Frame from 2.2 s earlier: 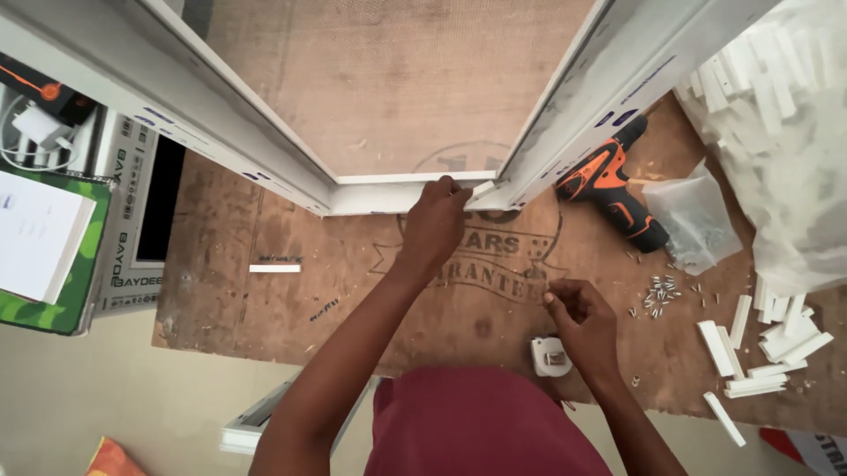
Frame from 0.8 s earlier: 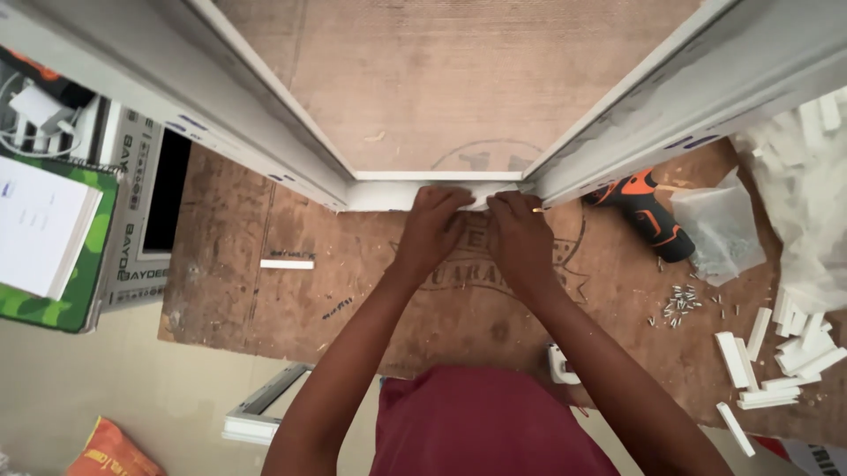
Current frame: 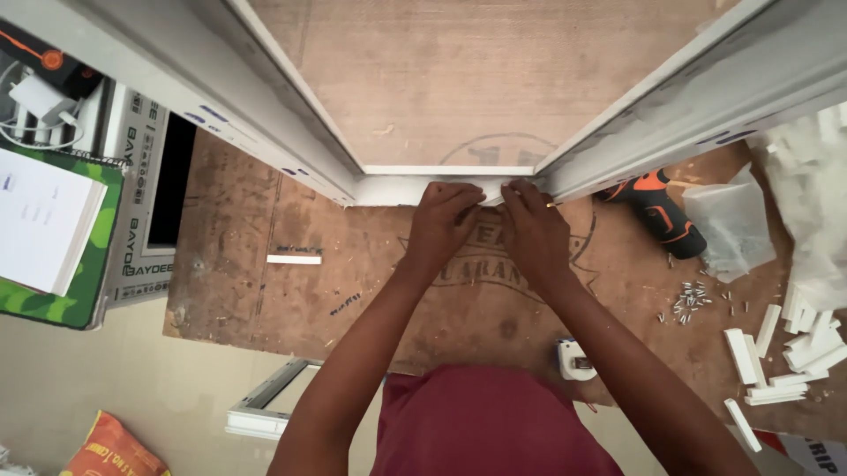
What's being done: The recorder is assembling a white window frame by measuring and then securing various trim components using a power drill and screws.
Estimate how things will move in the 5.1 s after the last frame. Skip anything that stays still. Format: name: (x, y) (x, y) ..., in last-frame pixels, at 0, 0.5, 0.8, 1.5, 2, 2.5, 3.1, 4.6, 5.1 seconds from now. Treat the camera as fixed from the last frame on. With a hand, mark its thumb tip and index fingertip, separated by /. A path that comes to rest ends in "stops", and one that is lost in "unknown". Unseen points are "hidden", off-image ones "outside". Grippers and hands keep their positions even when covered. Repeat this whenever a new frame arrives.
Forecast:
short white plastic strip: (492, 197) (513, 197) stops
short white plastic strip: (740, 356) (740, 356) (745, 341) (628, 325) (581, 302) (517, 275) (472, 208) (492, 198) (489, 199)
short white plastic strip: hidden hidden hidden (634, 332) (604, 317) stops
short white plastic strip: (754, 361) (754, 361) (717, 354) (638, 338) (591, 312) stops
left hand: (476, 211)/(482, 194) (476, 214)/(482, 198) (472, 210)/(480, 194) (474, 222)/(477, 183) (515, 309)/(518, 278) (487, 286)/(496, 273) (449, 224)/(451, 211) (466, 216)/(478, 200) (464, 216)/(478, 194)
right hand: (501, 208)/(504, 187) (570, 289)/(573, 268) (726, 338)/(746, 321) (619, 324)/(631, 303) (607, 289)/(617, 284) (545, 265)/(552, 273) (536, 253)/(542, 246) (491, 215)/(495, 189) (488, 214)/(494, 188)

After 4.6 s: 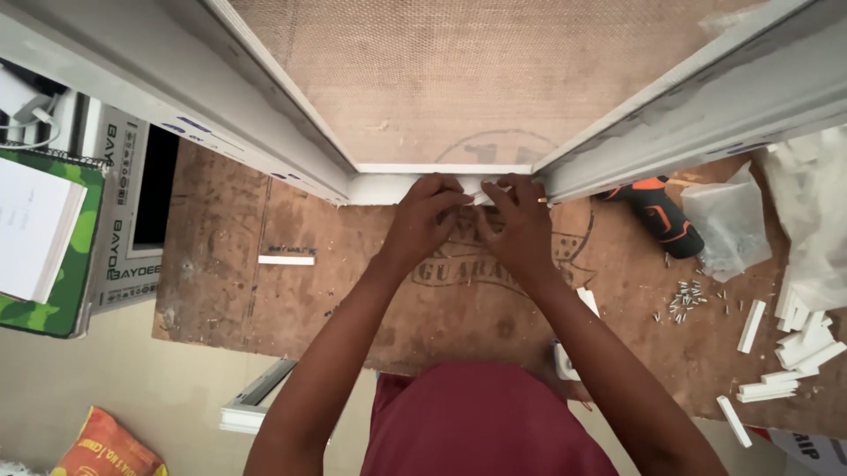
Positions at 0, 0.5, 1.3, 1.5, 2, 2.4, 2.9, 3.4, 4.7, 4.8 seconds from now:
short white plastic strip: (590, 300) (590, 300) (590, 303) (590, 304) (586, 307) (572, 308) (513, 283) (447, 212) (452, 195) (452, 196)
left hand: (456, 213)/(467, 197) (453, 213)/(468, 191) (456, 212)/(465, 195) (455, 214)/(466, 194) (459, 217)/(464, 176) (464, 238)/(458, 206) (488, 307)/(494, 285) (419, 214)/(421, 205) (439, 210)/(450, 196) (439, 210)/(450, 198)
right hand: (480, 213)/(485, 186) (478, 211)/(484, 185) (585, 284)/(591, 260) (581, 298)/(598, 275) (574, 303)/(583, 281) (577, 293)/(580, 276) (542, 273)/(545, 267) (486, 216)/(487, 191) (471, 211)/(480, 190) (472, 210)/(480, 189)

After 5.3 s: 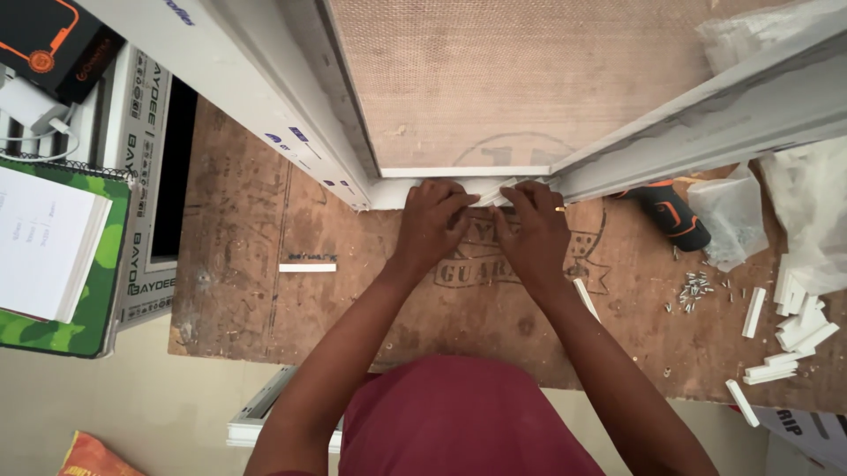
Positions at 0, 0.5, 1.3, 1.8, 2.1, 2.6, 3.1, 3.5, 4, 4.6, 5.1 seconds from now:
white tape measure: (598, 359) (598, 359) (598, 359) (598, 359) (598, 359) (598, 359) (598, 359) (583, 359) (547, 362) (542, 355) (540, 314)
red pencil: hidden hidden hidden hidden hidden hidden hidden hidden hidden (625, 320) (618, 304)
left hand: (466, 216)/(474, 198) (467, 218)/(473, 201) (465, 218)/(470, 203) (466, 221)/(476, 206) (466, 215)/(474, 203) (463, 218)/(472, 202) (460, 219)/(468, 202) (464, 230)/(469, 197) (509, 331)/(507, 310) (495, 326)/(493, 313) (482, 294)/(468, 290)
right hand: (494, 210)/(504, 190) (496, 222)/(506, 196) (624, 234)/(652, 222) (704, 303)/(700, 286) (679, 274)/(687, 264) (689, 268)/(695, 260) (614, 290)/(628, 279) (559, 362)/(584, 333) (510, 334)/(524, 316) (524, 337)/(524, 315) (519, 311)/(522, 292)

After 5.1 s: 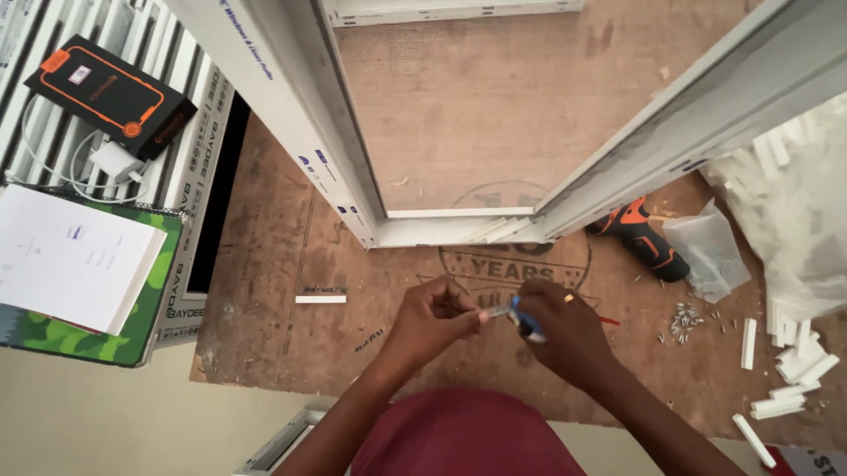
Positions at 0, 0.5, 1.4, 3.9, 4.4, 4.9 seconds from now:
white tape measure: (528, 321) (676, 239) (752, 223) hidden hidden (677, 344)
red pencil: (606, 319) (676, 302) outside hidden hidden hidden
left hand: (482, 315)/(470, 312) (311, 220)/(302, 210) (334, 220)/(324, 207) (161, 253)/(144, 250) (226, 173)/(218, 177) (353, 112)/(241, 81)
right hand: (521, 335)/(520, 314) (648, 231)/(668, 221) (714, 209)/(716, 206) unknown

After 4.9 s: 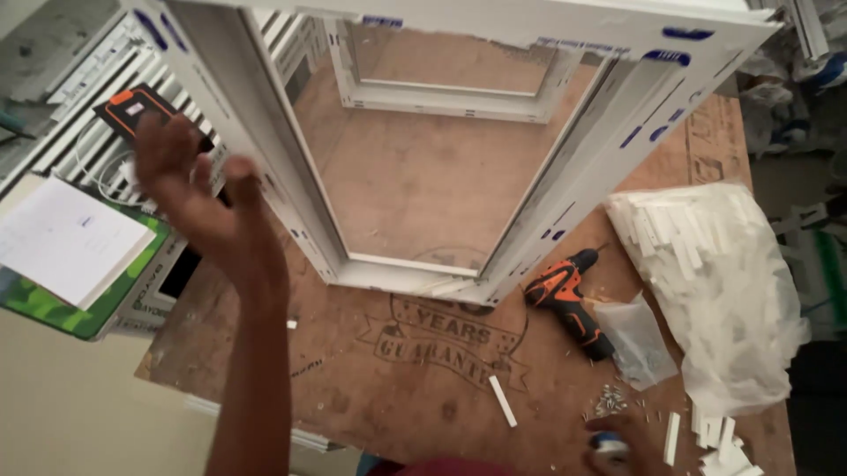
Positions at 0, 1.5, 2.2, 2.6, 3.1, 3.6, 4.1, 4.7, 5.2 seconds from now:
white tape measure: (609, 447) (567, 472) stops
short white plastic strip: hidden (422, 304) (422, 304) (422, 304) (412, 303) (401, 303) (429, 307) stops
short white plastic strip: hidden (412, 303) (413, 304) (409, 302) (407, 301) (397, 301) (423, 305) (431, 304) (419, 303)
left hand: (249, 159)/(192, 132) (392, 327)/(394, 317) (396, 317)/(403, 305) (388, 316)/(390, 304) (391, 315)/(391, 304) (377, 309)/(380, 297) (406, 316)/(411, 306) (414, 320)/(423, 307) (397, 311)/(399, 294)
right hand: (590, 447)/(597, 426) (421, 418)/(429, 400) (420, 415)/(422, 408) (431, 345)/(439, 339) (422, 316)/(428, 304) (415, 329)/(415, 312) (443, 322)/(445, 305) (429, 329)/(441, 305) (425, 325)/(439, 309)

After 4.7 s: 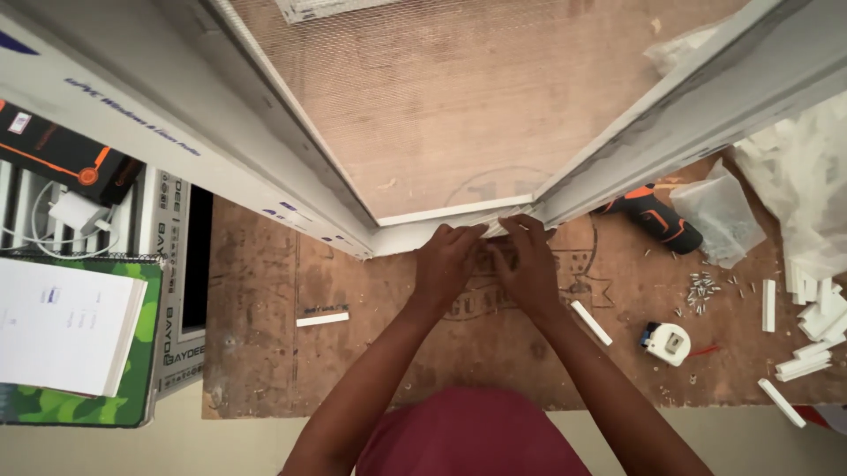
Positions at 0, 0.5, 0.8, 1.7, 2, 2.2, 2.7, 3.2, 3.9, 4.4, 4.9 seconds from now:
left hand: (477, 245)/(483, 228) (456, 242)/(454, 223) (460, 239)/(464, 225) (465, 246)/(475, 224) stops
right hand: (493, 249)/(503, 220) (488, 245)/(500, 225) (489, 245)/(498, 223) (489, 244)/(498, 221) (486, 246)/(495, 220) (486, 247)/(493, 218) (501, 249)/(513, 224) (581, 289)/(600, 263) (649, 302)/(668, 281) (693, 310)/(693, 296) (670, 312)/(672, 305)

